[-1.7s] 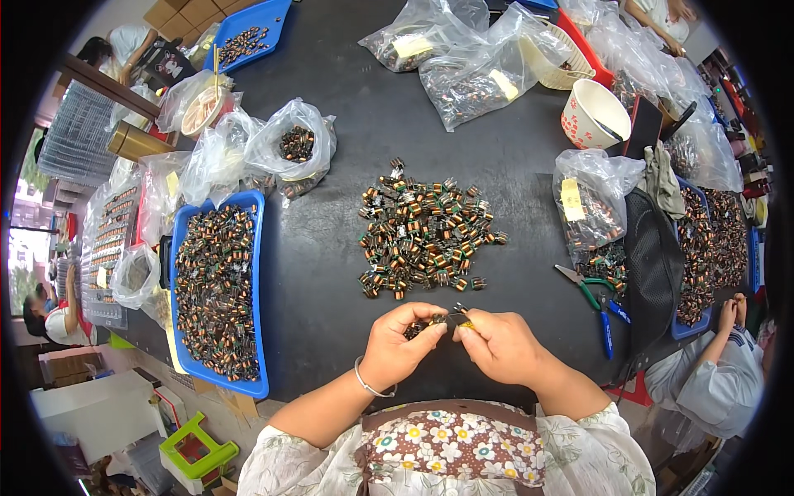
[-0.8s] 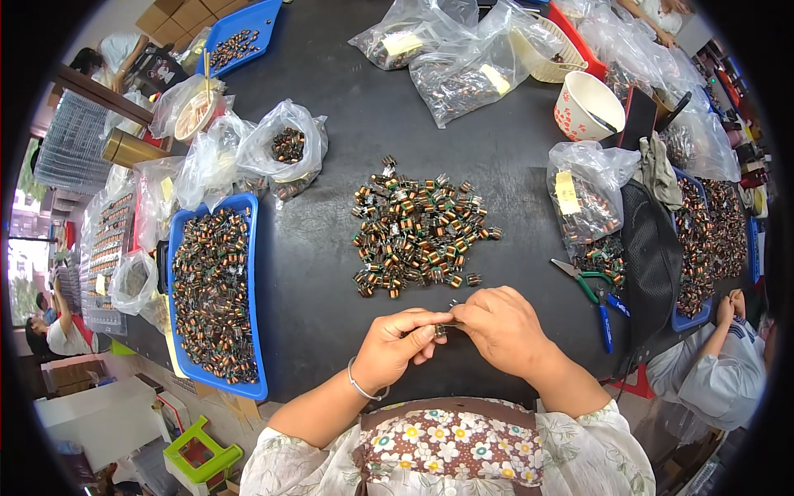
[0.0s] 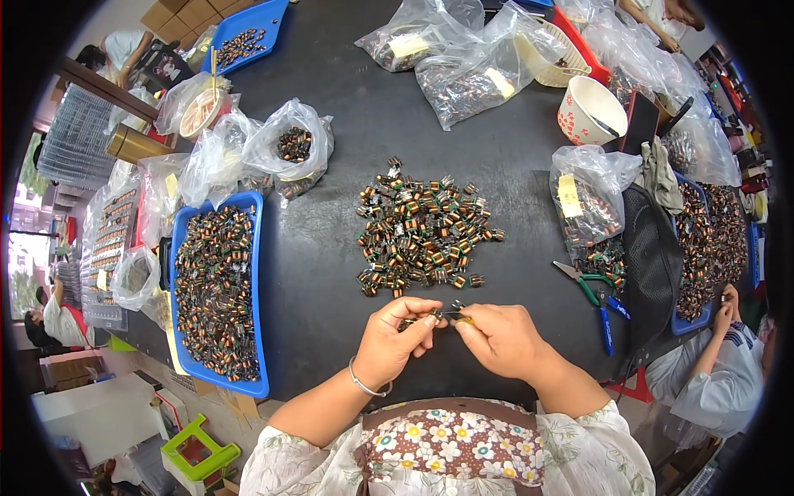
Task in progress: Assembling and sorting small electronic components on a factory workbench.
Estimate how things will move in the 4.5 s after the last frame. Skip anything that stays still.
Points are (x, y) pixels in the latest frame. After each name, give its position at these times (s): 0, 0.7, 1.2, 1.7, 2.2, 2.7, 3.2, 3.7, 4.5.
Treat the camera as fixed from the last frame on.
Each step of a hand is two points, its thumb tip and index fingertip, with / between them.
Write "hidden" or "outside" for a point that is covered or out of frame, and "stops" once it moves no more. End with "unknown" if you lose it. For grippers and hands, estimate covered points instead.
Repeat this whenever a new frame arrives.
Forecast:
small yellow-handled blade tool: (465, 319) (465, 324) (459, 319) (479, 293) (467, 311) (466, 321) (466, 331) (472, 307) (483, 317)
small copper coil component: (458, 305) (458, 305) (458, 305) (458, 305) (458, 305) (458, 305) (458, 305) (458, 305) (457, 327)
left hand: (429, 317)/(437, 306) (436, 324)/(440, 311) (435, 324)/(438, 309) (434, 324)/(435, 311) (435, 324)/(436, 311) (435, 325)/(435, 311) (435, 325)/(435, 313) (433, 327)/(435, 314) (449, 335)/(452, 317)
right hand: (462, 325)/(464, 321) (460, 340)/(469, 344) (463, 332)/(471, 330) (477, 309)/(488, 312) (464, 327)/(474, 325) unknown

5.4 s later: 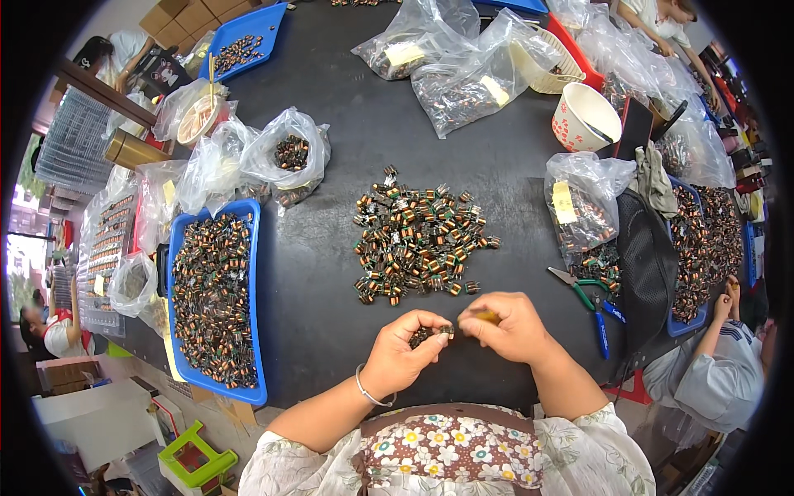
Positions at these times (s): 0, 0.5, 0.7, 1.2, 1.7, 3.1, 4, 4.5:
small yellow-handled blade tool: (485, 316) (477, 311) (467, 322) (497, 294) (484, 297) (464, 340) (483, 310) (479, 301)
handful of small copper coil components: (424, 335) (409, 354) (417, 333) (426, 336) (434, 337) (432, 344) (428, 324) (427, 324)
left hand: (443, 336)/(446, 327) (426, 324)/(430, 330) (437, 334)/(437, 325) (440, 340)/(436, 330) (449, 343)/(449, 331) (439, 344)/(450, 334) (432, 327)/(432, 319) (432, 327)/(430, 320)
right hand: (467, 321)/(469, 316) (456, 330)/(468, 320) (447, 337)/(463, 329) (477, 295)/(480, 286) (480, 297)/(477, 284) (467, 340)/(461, 331) (471, 313)/(474, 297) (472, 314)/(476, 300)

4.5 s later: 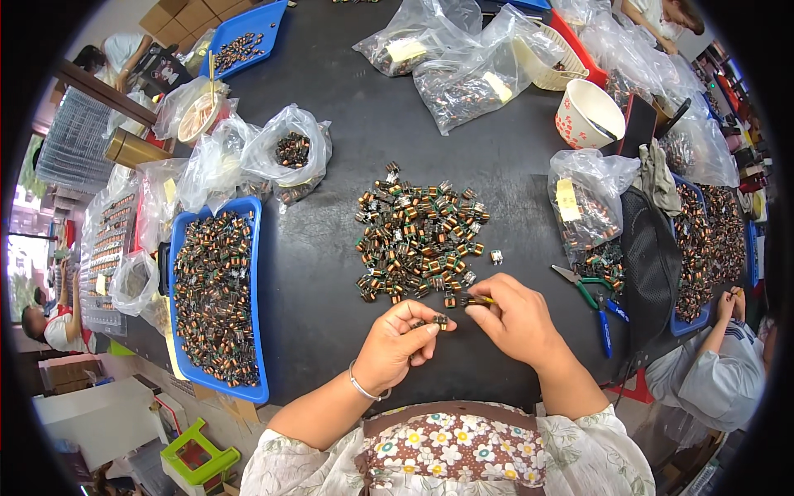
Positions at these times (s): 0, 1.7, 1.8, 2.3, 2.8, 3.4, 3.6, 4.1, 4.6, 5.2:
small yellow-handled blade tool: (481, 299) (462, 324) (462, 324) (459, 328) (465, 327) (460, 327) (459, 329) (467, 326) (461, 327) (467, 332)
right hand: (475, 312)/(478, 298) (462, 333)/(472, 329) (463, 332)/(473, 329) (458, 341)/(472, 340) (464, 339)/(464, 345) (460, 335)/(475, 338) (459, 341)/(472, 342) (468, 335)/(468, 336) (462, 336)/(475, 338) (463, 342)/(465, 351)

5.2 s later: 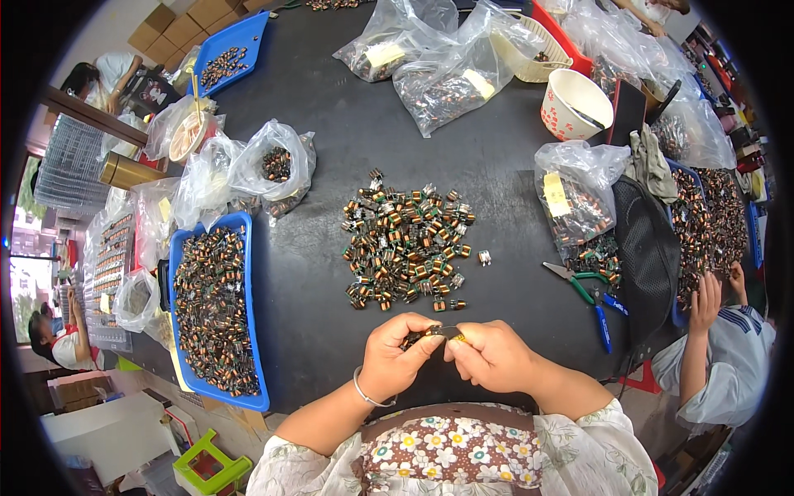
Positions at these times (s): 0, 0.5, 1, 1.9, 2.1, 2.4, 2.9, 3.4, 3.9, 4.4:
small yellow-handled blade tool: (457, 335) (453, 331) (452, 337) (454, 332) (452, 333) (456, 334) (454, 331) (456, 336) (498, 302) (559, 259)
handful of small copper coil components: (419, 335) (417, 335) (419, 337) (419, 335) (418, 335) (418, 336) (418, 334) (420, 336) (483, 415) (402, 347)
left hand: (437, 336)/(435, 329) (435, 334)/(432, 326) (435, 336)/(434, 327) (437, 335)/(438, 324) (436, 334)/(437, 323) (436, 334)/(438, 322) (435, 333)/(433, 320) (435, 336)/(433, 322) (466, 403)/(485, 387) (414, 352)/(415, 338)
right hand: (453, 344)/(455, 353) (455, 341)/(468, 344) (450, 349)/(460, 352) (453, 342)/(467, 343) (454, 342)/(465, 345) (454, 346)/(456, 356) (458, 341)/(465, 341) (454, 345)/(458, 351) (487, 290)/(478, 303) (573, 265)/(562, 268)

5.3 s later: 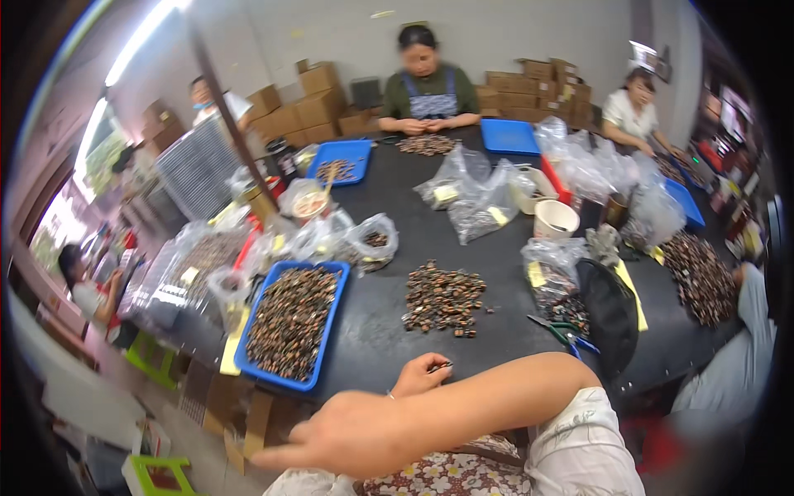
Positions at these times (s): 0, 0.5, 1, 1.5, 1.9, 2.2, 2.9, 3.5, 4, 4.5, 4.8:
small yellow-handled blade tool: (435, 336) (372, 351) (465, 342) (475, 360) (481, 335) (480, 343) (472, 352) (474, 354) stops
handful of small copper coil components: (438, 367) (443, 367) (447, 366) (452, 368) (456, 370) (455, 371) (457, 375) (457, 372) (448, 364) stops
left hand: (451, 370)/(448, 365) (460, 379)/(460, 370) (449, 367)/(453, 368) (462, 366)/(465, 368) (462, 370)/(465, 371) (463, 372)/(466, 371) (464, 373)/(467, 373) (463, 373)/(467, 371) (455, 366)/(459, 364) stops
right hand: (333, 459)/(270, 449) (376, 358)/(370, 351) (455, 357)/(454, 344) (463, 372)/(463, 359) (479, 340)/(481, 331) (473, 351)/(475, 342) (468, 356)/(469, 347) (467, 357)/(467, 350) (461, 366)/(463, 357) stops

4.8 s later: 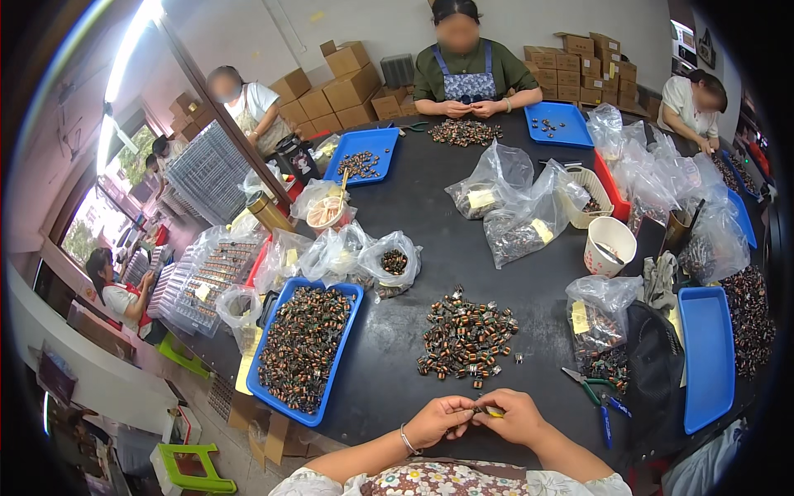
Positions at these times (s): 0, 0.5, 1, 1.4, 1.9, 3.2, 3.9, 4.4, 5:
small yellow-handled blade tool: (493, 410) (502, 396) (491, 407) (487, 409) (488, 406) (499, 398) hidden hidden (492, 407)
right hand: (476, 419)/(479, 405) (491, 400)/(492, 390) (491, 411)/(493, 406) (489, 416)/(496, 415) (485, 414)/(487, 423) (483, 409)/(490, 402) (482, 398)/(481, 389) (486, 401)/(485, 391) (491, 412)/(494, 410)

